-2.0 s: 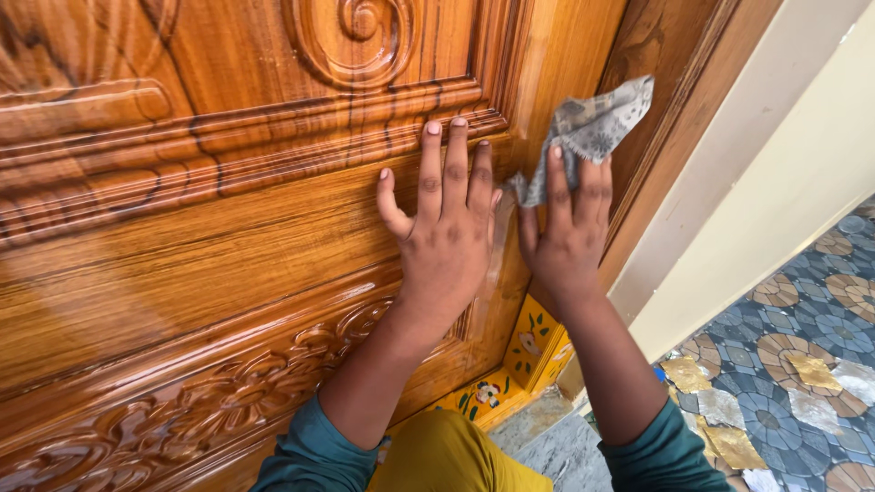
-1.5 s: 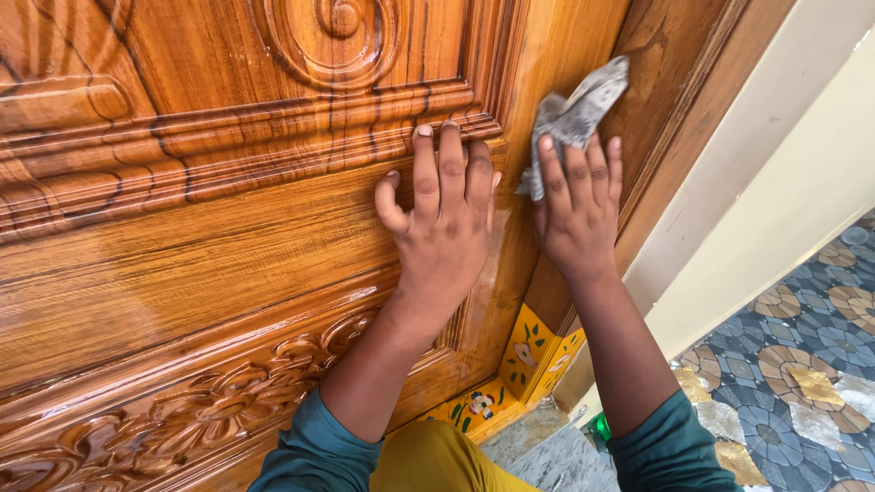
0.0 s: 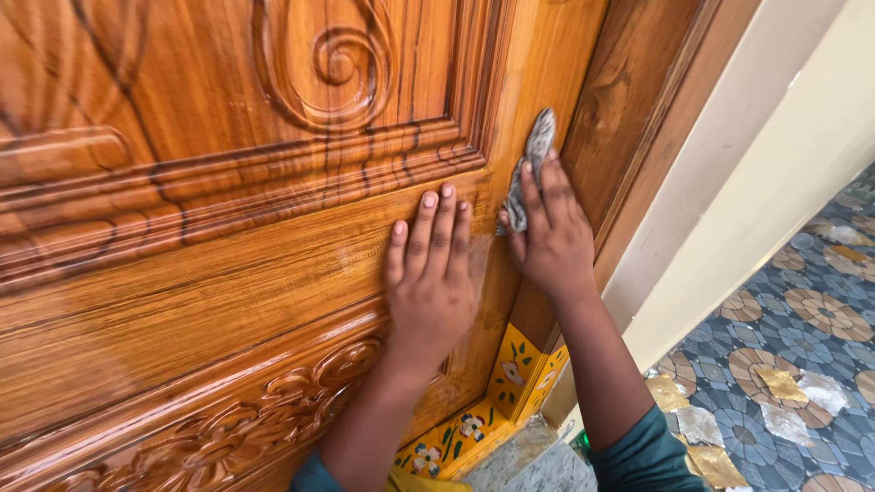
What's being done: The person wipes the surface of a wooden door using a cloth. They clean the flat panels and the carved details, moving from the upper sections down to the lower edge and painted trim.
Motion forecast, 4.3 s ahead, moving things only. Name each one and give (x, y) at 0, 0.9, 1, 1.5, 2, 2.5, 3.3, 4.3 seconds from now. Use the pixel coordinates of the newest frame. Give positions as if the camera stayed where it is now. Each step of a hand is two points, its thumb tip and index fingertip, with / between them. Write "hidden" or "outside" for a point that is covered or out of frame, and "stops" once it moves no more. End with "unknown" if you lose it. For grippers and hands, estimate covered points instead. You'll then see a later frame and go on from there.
grey patterned cloth: (529, 167) (449, 212) (522, 147) (512, 158) (474, 214) (640, 59) (551, 260) (529, 310)
left hand: (472, 249)/(461, 200) (430, 288)/(422, 240) (432, 287)/(428, 241) (443, 286)/(438, 245) (471, 283)/(451, 239) (533, 255)/(530, 216) (532, 281)/(522, 244) (506, 287)/(509, 267)
right hand: (503, 210)/(526, 162) (427, 268)/(429, 226) (479, 206)/(510, 157) (466, 212)/(502, 168) (472, 257)/(468, 227) (566, 100)/(602, 42) (513, 293)/(513, 259) (524, 334)/(520, 314)

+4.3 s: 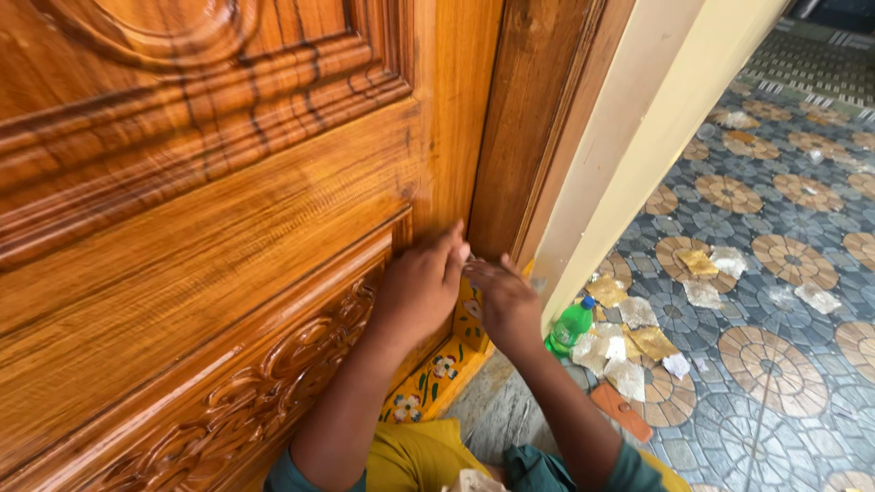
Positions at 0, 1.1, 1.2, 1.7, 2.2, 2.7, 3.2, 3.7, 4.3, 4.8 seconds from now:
grey patterned cloth: (485, 268) (512, 266) (512, 291) (519, 308) (525, 302) (532, 308) (538, 165) (517, 221) (497, 271) (518, 203)
left hand: (461, 249)/(460, 225) (451, 276)/(446, 269) (440, 271)/(436, 266) (422, 261)/(421, 247) (426, 272)/(430, 258) (468, 295)/(471, 293) (419, 289)/(415, 277) (447, 284)/(443, 253) (445, 283)/(451, 260) (442, 293)/(449, 272)
right hand: (483, 294)/(476, 274) (591, 287)/(590, 257) (592, 287)/(601, 264) (601, 279)/(611, 267) (626, 290)/(626, 279) (602, 298)/(647, 260) (486, 170)/(505, 115) unknown

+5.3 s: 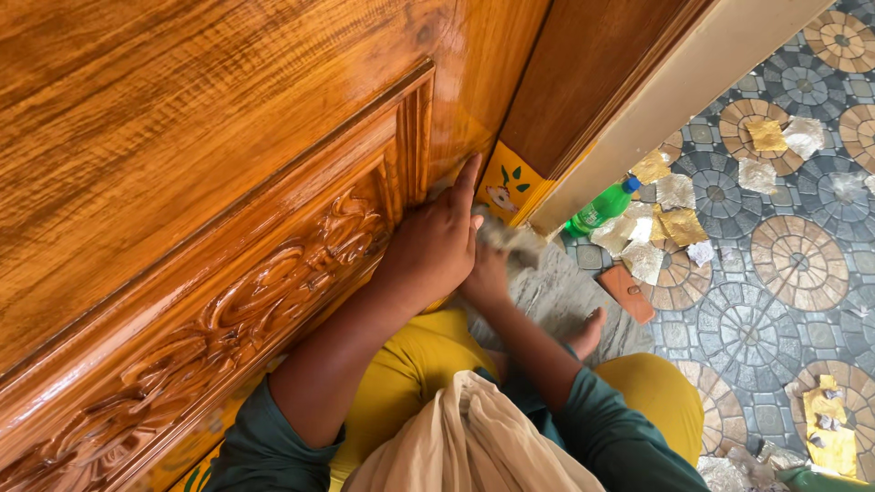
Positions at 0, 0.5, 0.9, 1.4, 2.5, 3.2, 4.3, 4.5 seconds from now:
grey patterned cloth: (503, 239) (496, 266) (474, 287) (531, 235) (9, 130) (488, 73) (459, 198) (489, 132)
left hand: (480, 220)/(471, 154) (479, 221)/(465, 155) (501, 237)/(480, 178) (449, 257)/(464, 215) unknown
right hand: (454, 258)/(460, 235) (442, 300)/(439, 290) (495, 271)/(489, 249) (494, 282)/(536, 237) outside (530, 5)/outside (465, 153)/(492, 116) (449, 126)/(474, 66)

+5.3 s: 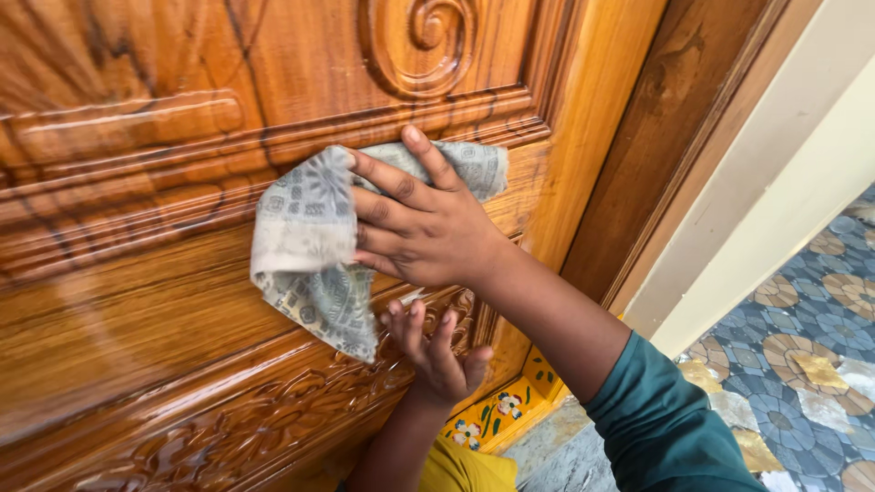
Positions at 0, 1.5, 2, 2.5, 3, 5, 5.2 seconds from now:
grey patterned cloth: (342, 232) (523, 351) (506, 394) (576, 371) (572, 359) (639, 109) (619, 140)
left hand: (483, 355)/(445, 316) (490, 325)/(497, 316) (489, 325)/(513, 320) (454, 315)/(538, 317) (498, 333)/(480, 301) (539, 349)/(537, 311) (536, 343)/(530, 299)
right hand: (353, 255)/(340, 221) (540, 356)/(560, 303) (563, 379)/(561, 298) (679, 341)/(683, 305) (680, 351)/(702, 329) (670, 50)/(716, 42) (624, 111)/(714, 73)

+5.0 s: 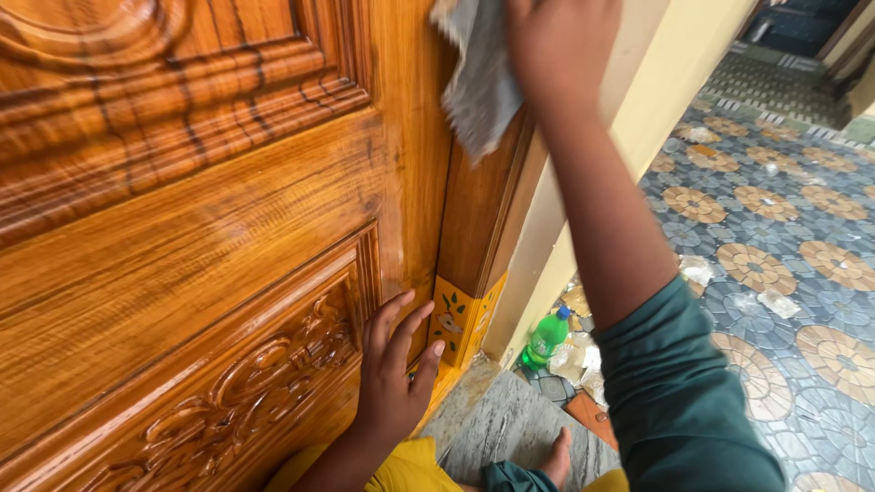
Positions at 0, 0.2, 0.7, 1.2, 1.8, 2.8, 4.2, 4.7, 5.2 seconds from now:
grey patterned cloth: (485, 68) (470, 105) (468, 238) (464, 326) (412, 413) (187, 326) (378, 295) (416, 284) (400, 343)
left hand: (436, 344)/(427, 305) (435, 336)/(420, 291) (426, 328)/(414, 296) (426, 330)/(418, 301) (433, 335)/(426, 306) (374, 375)/(436, 324) (368, 417)/(330, 351) (336, 420)/(321, 357) (330, 424)/(325, 359)
right hand: (501, 0)/outside (469, 72)/(545, 21) (437, 234)/(504, 211) (444, 325)/(492, 308) (417, 418)/(411, 393) (204, 421)/(148, 411) (374, 320)/(374, 302) (423, 301)/(421, 284) (397, 361)/(392, 352)

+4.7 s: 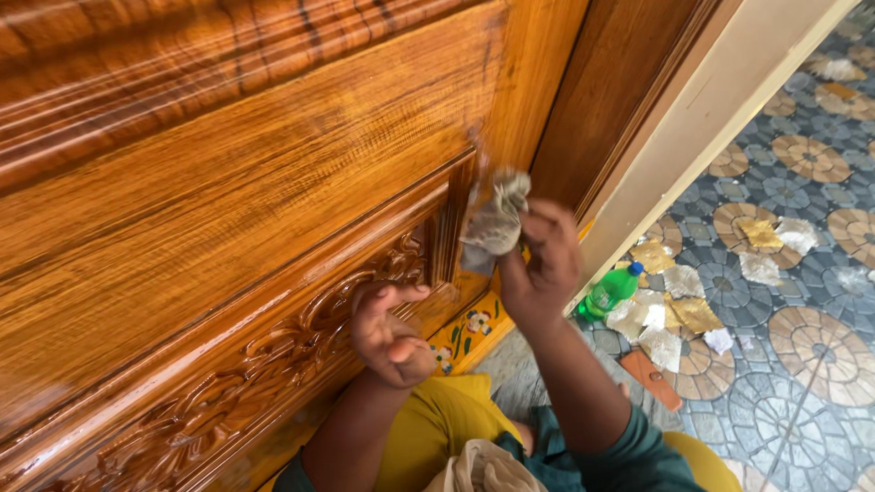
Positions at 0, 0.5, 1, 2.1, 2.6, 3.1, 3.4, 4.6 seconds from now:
grey patterned cloth: (495, 221) (454, 282) (496, 150) (452, 261) (468, 259) (440, 253) (430, 283) (430, 280)
left hand: (399, 353)/(388, 284) (395, 357)/(394, 287) (408, 346)/(413, 283) (400, 401)/(382, 344) (395, 387)/(376, 334) (409, 346)/(370, 337) (385, 405)/(319, 361) (396, 416)/(340, 349)
right hand: (497, 241)/(502, 223) (449, 299)/(446, 289) (476, 214)/(476, 185) (396, 315)/(397, 287) (434, 311)/(449, 281) (426, 268)/(438, 244) (423, 296)/(433, 279) (430, 302)/(418, 280)

